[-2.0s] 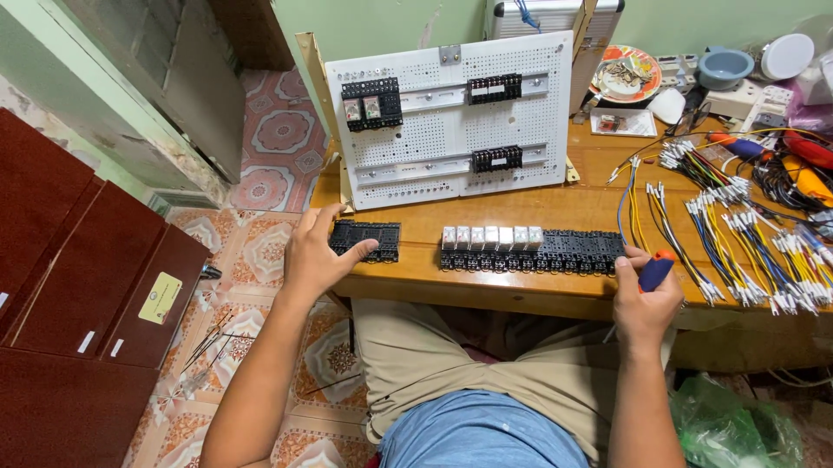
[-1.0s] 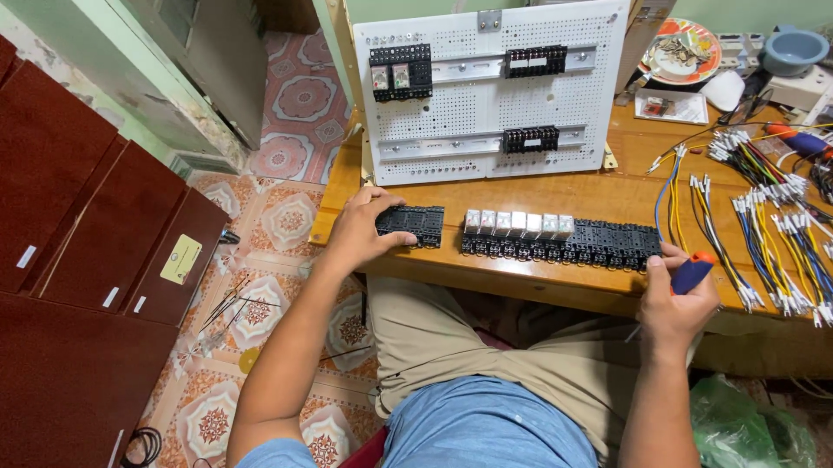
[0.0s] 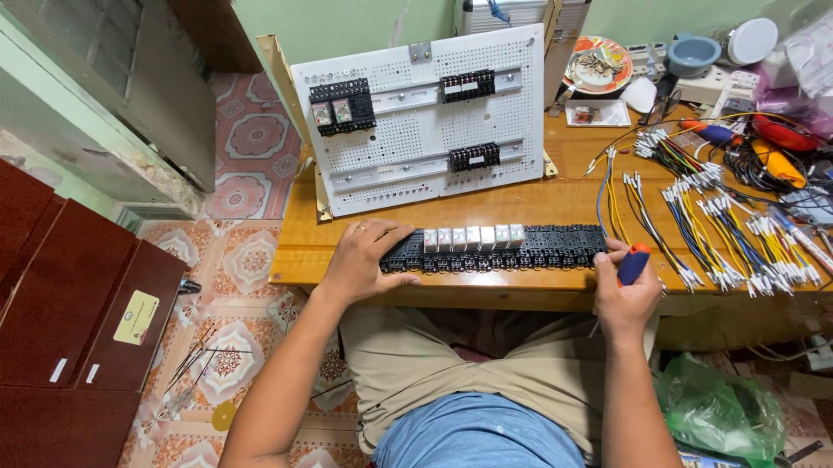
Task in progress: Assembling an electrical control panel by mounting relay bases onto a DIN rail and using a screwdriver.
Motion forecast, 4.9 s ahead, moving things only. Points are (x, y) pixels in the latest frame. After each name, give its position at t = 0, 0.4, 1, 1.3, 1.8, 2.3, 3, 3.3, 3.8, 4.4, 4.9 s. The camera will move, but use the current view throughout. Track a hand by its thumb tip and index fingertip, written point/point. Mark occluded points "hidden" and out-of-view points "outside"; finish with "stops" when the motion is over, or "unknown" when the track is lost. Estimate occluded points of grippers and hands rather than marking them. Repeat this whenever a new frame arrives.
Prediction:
blue and orange screwdriver: (633, 266) (631, 268) (638, 270) (642, 282) (601, 294) (538, 236) (395, 154) (382, 148) (356, 117) (374, 152) (375, 172)
black socket block with two relays: (342, 108) (342, 108) (342, 108) (342, 108) (342, 108) (342, 108) (361, 103) (364, 103) (360, 105) (356, 107) (352, 108)
left hand: (418, 281)/(414, 230) (424, 272)/(413, 230) (405, 278)/(394, 211) (392, 278)/(379, 217) (382, 285)/(383, 225) (384, 278)/(384, 221) (361, 135)/(362, 78) (357, 128)/(357, 82) (345, 115)/(363, 71) (330, 120)/(361, 76) (325, 116)/(362, 78)
right hand: (601, 255)/(605, 261) (601, 255)/(606, 261) (613, 258)/(615, 264) (617, 271)/(614, 273) (571, 306)/(570, 280) (515, 242)/(547, 225) (388, 163)/(392, 149) (380, 161)/(397, 162) (354, 127)/(358, 106) (356, 148)/(365, 147) (362, 178)/(363, 167)

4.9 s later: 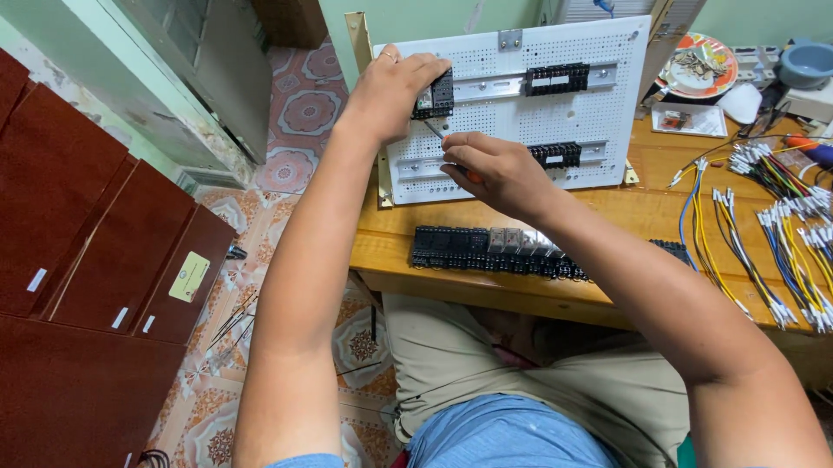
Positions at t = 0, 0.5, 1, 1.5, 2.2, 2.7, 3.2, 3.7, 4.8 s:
blue and orange screwdriver: (458, 164) (432, 139) (424, 98) (416, 84) (443, 184) (438, 180) (424, 161) (406, 117) (566, 250)
left hand: (402, 100)/(446, 62) (402, 102)/(446, 63) (400, 106)/(440, 75) (393, 107)/(404, 100) (388, 108)/(438, 63) (394, 112)/(440, 61) (393, 110)/(441, 61) (410, 95)/(437, 67) (444, 123)/(436, 63)
right hand: (444, 169)/(446, 158) (425, 160)/(435, 160) (406, 112)/(426, 103) (407, 101)/(416, 91) (437, 177)/(434, 174) (427, 171)/(426, 167) (424, 158)/(422, 159) (394, 122)/(408, 110) (563, 259)/(582, 239)

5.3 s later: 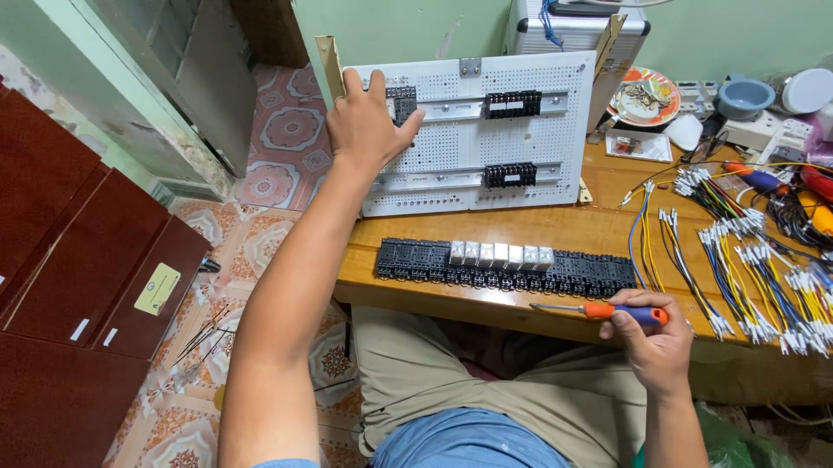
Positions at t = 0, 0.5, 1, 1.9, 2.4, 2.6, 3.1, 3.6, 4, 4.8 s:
blue and orange screwdriver: (612, 312) (625, 297) (623, 299) stops
black socket block with two relays: (400, 105) (414, 104) (393, 112) (349, 261) (358, 256) (356, 256) (357, 256) (357, 255) (356, 255) (348, 256)
left hand: (423, 110)/(376, 81) (427, 107)/(387, 75) (405, 115)/(368, 89) (368, 256)/(346, 235) (376, 255)/(350, 233) (358, 277)/(353, 230) (353, 281)/(366, 233) (361, 274)/(368, 233) (364, 276)/(367, 234) (365, 274)/(359, 212)
right hand: (618, 316)/(631, 307) (632, 296)/(645, 290) (628, 299)/(642, 294) stops

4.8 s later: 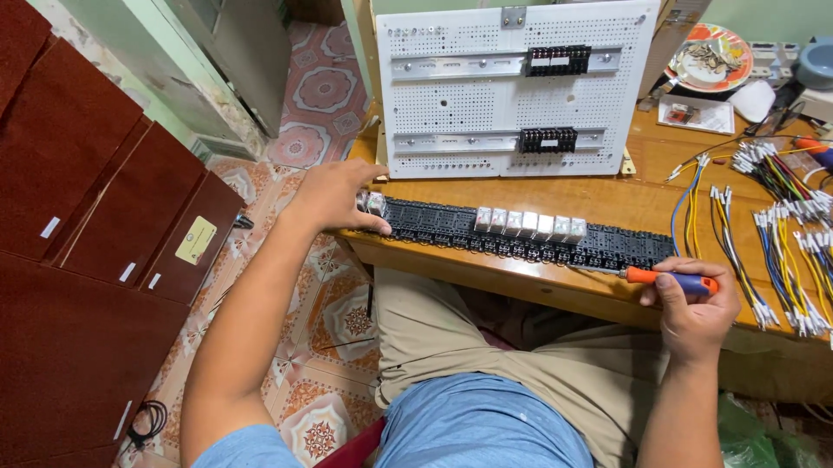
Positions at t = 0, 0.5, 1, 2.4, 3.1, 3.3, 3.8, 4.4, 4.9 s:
blue and orange screwdriver: (653, 278) (679, 278) (577, 185) (553, 148) (595, 187) (588, 185) (576, 179) (572, 171) (612, 188)
black socket block with two relays: (374, 209) (394, 208) stops
left hand: (390, 234)/(388, 171) (483, 176)/(478, 148) (525, 162)/(542, 125) (529, 157)/(548, 127) (530, 158)/(547, 129) stops
right hand: (660, 274)/(685, 275) (697, 269)/(714, 275) (569, 189)/(573, 180) (551, 159)/(551, 154) (589, 187)/(586, 186) (582, 186)/(580, 184) (573, 189)/(569, 184) (563, 172)/(564, 165) (607, 193)/(609, 189)

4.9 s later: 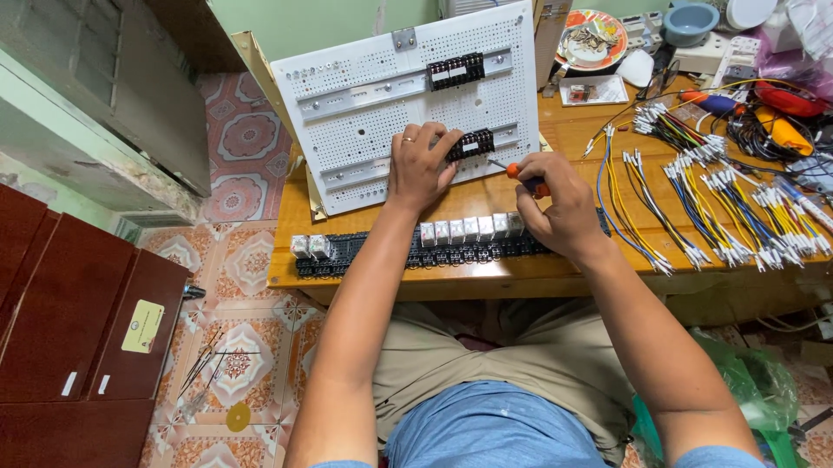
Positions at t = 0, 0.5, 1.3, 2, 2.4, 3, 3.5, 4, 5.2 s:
blue and orange screwdriver: (525, 178) (521, 176) (504, 153) hidden hidden hidden hidden hidden (500, 101)
black terminal block with white label: (470, 144) (470, 144) (470, 144) (464, 142) (457, 147) (474, 136) (533, 178) (532, 187) (527, 185)
left hand: (455, 160)/(458, 135) (454, 160)/(458, 135) (455, 159)/(459, 134) (451, 163)/(455, 125) (447, 157)/(446, 115) (461, 161)/(443, 103) (463, 164)/(450, 113) (462, 161)/(452, 117) (451, 159)/(452, 138)
right hand: (522, 183)/(522, 180) (518, 180)/(517, 178) (496, 155)/(494, 145) (454, 149)/(484, 108) (444, 157)/(483, 118) (461, 143)/(503, 116) (519, 188)/(553, 159) (522, 171)/(552, 142) (500, 119)/(501, 122)

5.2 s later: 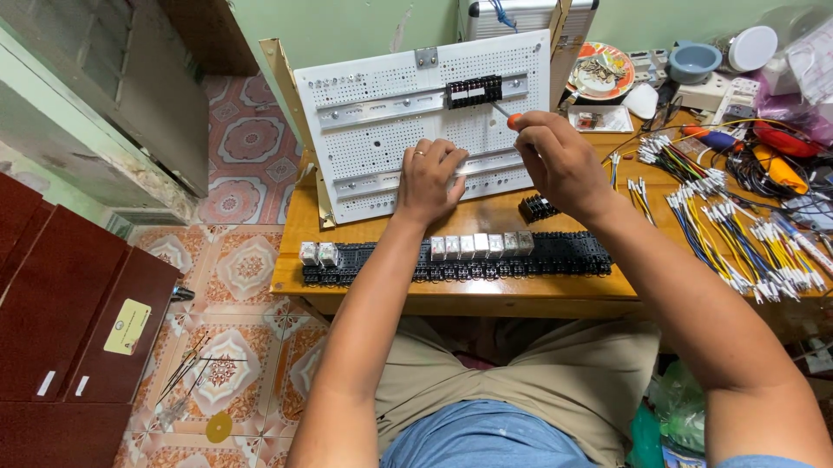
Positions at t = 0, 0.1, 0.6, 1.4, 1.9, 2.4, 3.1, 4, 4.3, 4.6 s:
blue and orange screwdriver: (518, 124) (520, 122) (520, 122) (517, 107) (516, 84) (494, 118) (501, 76) (489, 92) (493, 68) (536, 29)
right hand: (517, 140)/(518, 143) (517, 136)/(521, 137) (505, 134)/(519, 124) (497, 118)/(518, 105) (494, 83)/(516, 83) (478, 127)/(492, 123) (480, 73)/(502, 76) (459, 98)/(481, 73) (457, 74)/(484, 62) (520, 18)/(523, 22)

